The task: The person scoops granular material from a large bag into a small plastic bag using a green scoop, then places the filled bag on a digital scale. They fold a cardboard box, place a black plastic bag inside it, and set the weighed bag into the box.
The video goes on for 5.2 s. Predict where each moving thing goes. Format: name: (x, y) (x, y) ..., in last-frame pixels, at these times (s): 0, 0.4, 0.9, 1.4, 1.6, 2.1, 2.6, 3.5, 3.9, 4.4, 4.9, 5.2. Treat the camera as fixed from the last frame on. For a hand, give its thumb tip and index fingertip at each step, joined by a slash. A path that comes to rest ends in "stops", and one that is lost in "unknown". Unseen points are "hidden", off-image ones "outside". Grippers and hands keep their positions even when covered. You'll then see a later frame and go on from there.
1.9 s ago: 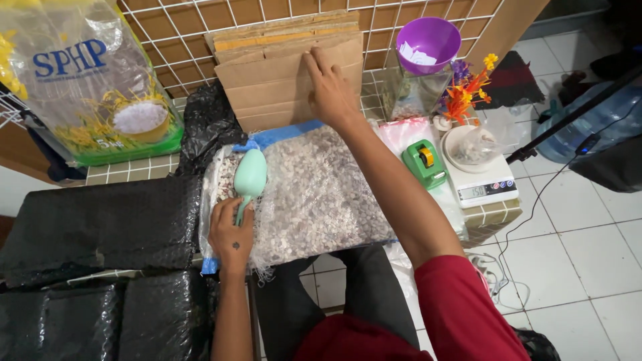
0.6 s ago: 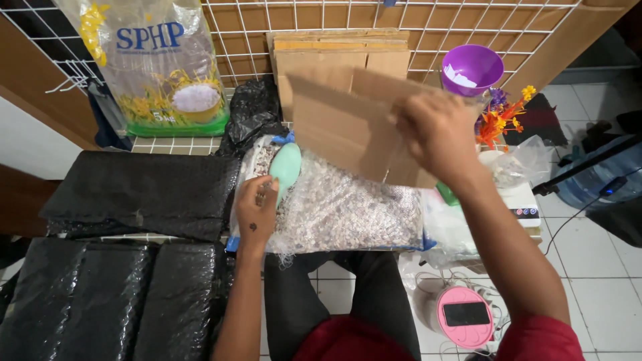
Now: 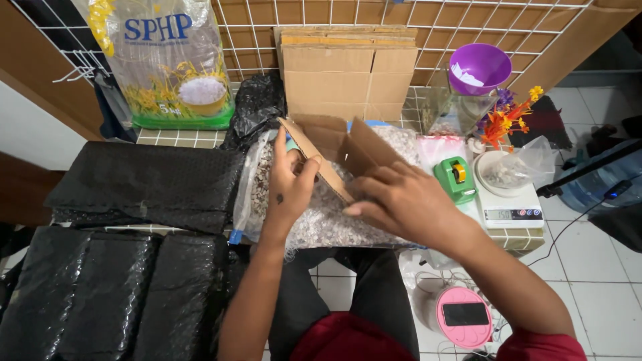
small brown cardboard box: (353, 168) (369, 179) (380, 165) (390, 171) (390, 171) (388, 179) (390, 173) (384, 176) (387, 176) (387, 173) (386, 169) (384, 167)
left hand: (317, 162)/(282, 130) (315, 165)/(295, 125) (352, 159)/(324, 98) (359, 137)/(353, 119) (365, 138)/(360, 117) (382, 148)/(384, 110) (390, 118)/(385, 117) (384, 130)/(388, 117) (365, 143)/(384, 120) (394, 252)/(384, 206) (374, 186)/(378, 171) (375, 187)/(396, 195)
right hand: (346, 208)/(356, 190) (401, 175)/(389, 135) (409, 147)/(402, 117) (417, 160)/(406, 112) (415, 156)/(406, 119) (406, 152)/(393, 135) (426, 189)/(409, 136) (400, 210)/(388, 175) (397, 205)/(400, 183) (398, 200)/(410, 201) (421, 184)/(424, 195) (410, 188)/(418, 196)

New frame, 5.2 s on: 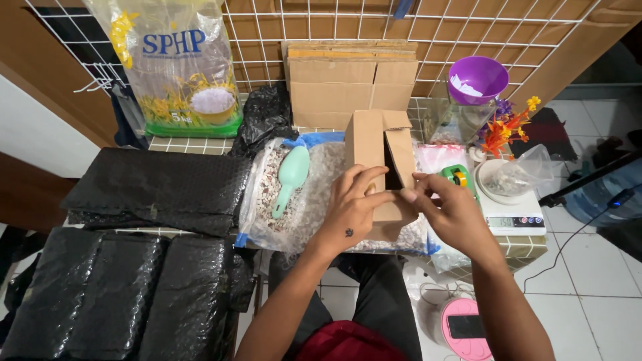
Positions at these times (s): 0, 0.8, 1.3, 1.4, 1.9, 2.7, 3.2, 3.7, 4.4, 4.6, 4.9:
small brown cardboard box: (382, 172) (378, 171) (408, 121) (399, 145) (376, 179) (379, 182) (376, 183) stops
left hand: (374, 191)/(394, 199) (372, 191)/(343, 161) (367, 193)/(358, 160) (351, 193)/(351, 169) (362, 184)/(351, 173) (341, 191)/(340, 188) (363, 190)/(348, 193) (348, 193)/(345, 195) (348, 192)/(337, 154) stops
right hand: (407, 192)/(415, 200) (381, 200)/(408, 150) (405, 197)/(437, 158) (419, 193)/(434, 169) (418, 174)/(414, 168) (411, 185)/(417, 173) (389, 180)/(405, 160) stops

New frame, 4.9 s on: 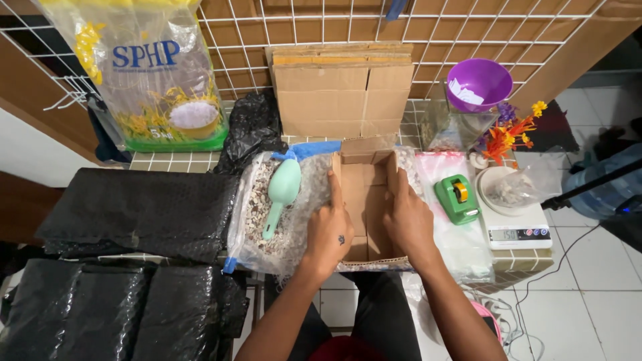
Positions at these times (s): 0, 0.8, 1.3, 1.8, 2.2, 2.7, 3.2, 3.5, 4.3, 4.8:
left hand: (340, 214)/(331, 172) (343, 212)/(327, 175) (338, 206)/(332, 171) (346, 199)/(328, 168) (379, 231)/(362, 210) (386, 274)/(373, 267) (385, 270)/(373, 264) (384, 269)/(372, 263) (386, 271)/(370, 264) (330, 227)/(328, 217)
right hand: (388, 199)/(400, 172) (388, 199)/(396, 174) (391, 196)/(395, 163) (383, 191)/(396, 157) (381, 182)/(377, 145) (362, 157)/(370, 154) (367, 154)/(371, 152) (365, 153)/(372, 150) (366, 154)/(369, 149) (372, 155)/(378, 150)

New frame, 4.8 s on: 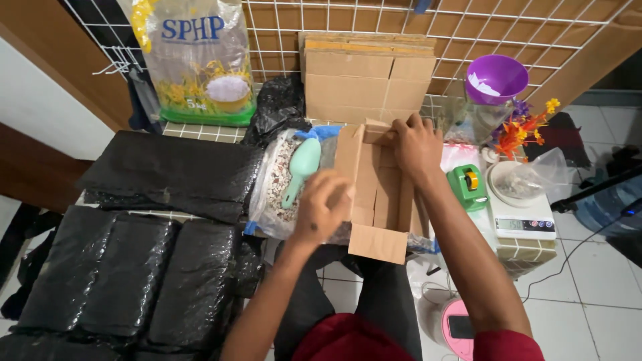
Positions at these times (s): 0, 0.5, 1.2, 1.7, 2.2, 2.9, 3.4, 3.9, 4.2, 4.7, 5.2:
black plastic bag: hidden (268, 119) (329, 128) (356, 180) (349, 180) (349, 178) (337, 179) (336, 185) (346, 170) (358, 166) (348, 193)
left hand: (351, 191)/(349, 183) (275, 132)/(269, 113) (351, 147)/(355, 140) (337, 162)/(321, 129) (318, 162)/(314, 162) (303, 158)/(303, 158) (323, 151)/(326, 163) (322, 161)/(319, 159) (296, 152)/(295, 147) (285, 153)/(277, 162) (257, 158)/(257, 167)
right hand: (391, 137)/(398, 132) (394, 132)/(400, 118) (377, 120)/(363, 108) (385, 161)/(371, 145) (396, 193)/(388, 145) (421, 169)/(428, 141) (370, 184)/(367, 168) (369, 195)/(370, 192) (408, 165)/(402, 159) (466, 151)/(463, 166) (497, 149)/(489, 153)

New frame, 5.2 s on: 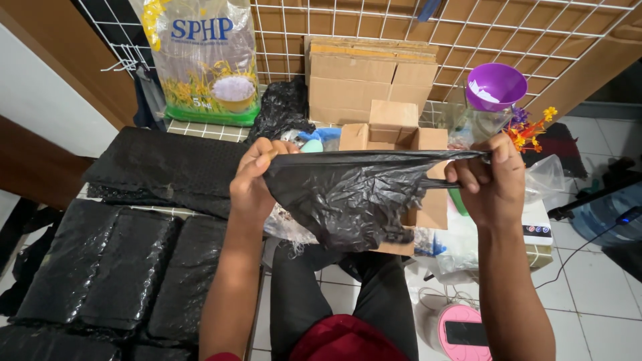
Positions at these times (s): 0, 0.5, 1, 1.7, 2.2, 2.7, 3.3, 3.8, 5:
black plastic bag: (353, 193) (370, 196) (376, 205) (368, 173) (374, 169) (380, 164) (384, 164) (392, 169) (420, 197)
left hand: (265, 156)/(264, 166) (316, 180)/(307, 192) (308, 181)/(310, 187) (305, 146)/(307, 137) (332, 171)/(322, 150) (323, 182)/(332, 152) (310, 169)/(321, 150) (321, 167)/(323, 158) (367, 214)/(399, 201)
right hand: (498, 154)/(490, 158) (523, 142)/(506, 150) (524, 131)/(508, 150) (416, 194)/(418, 167) (413, 184)/(415, 176) (425, 176)/(424, 172) (471, 172)/(470, 162) (477, 177)/(474, 182) (469, 183)/(449, 159)

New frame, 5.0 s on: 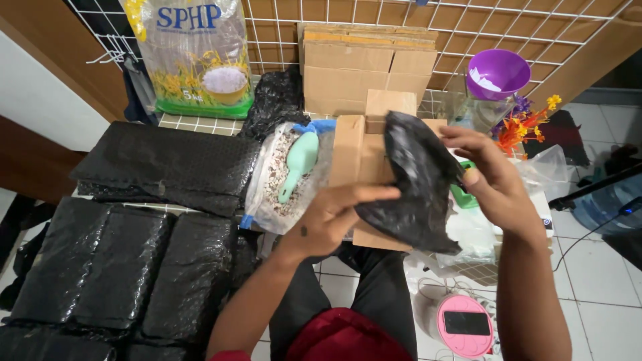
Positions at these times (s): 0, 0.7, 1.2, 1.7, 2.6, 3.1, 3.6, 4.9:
black plastic bag: (416, 189) (425, 192) (418, 184) (411, 164) (416, 178) (417, 178) (419, 172) (406, 180)
left hand: (362, 207)/(394, 194) (331, 193)/(357, 180) (336, 180)/(347, 151) (375, 196)/(363, 183) (389, 208)/(389, 179) (393, 199)/(395, 176) (465, 179)/(476, 175) (531, 159)/(520, 140)
right hand: (467, 173)/(447, 149) (485, 152)/(508, 147) (479, 183)/(479, 151) (450, 137)/(453, 130) (393, 210)/(401, 159) (404, 176)/(408, 142) (577, 135)/(585, 126) (551, 172)/(563, 169)

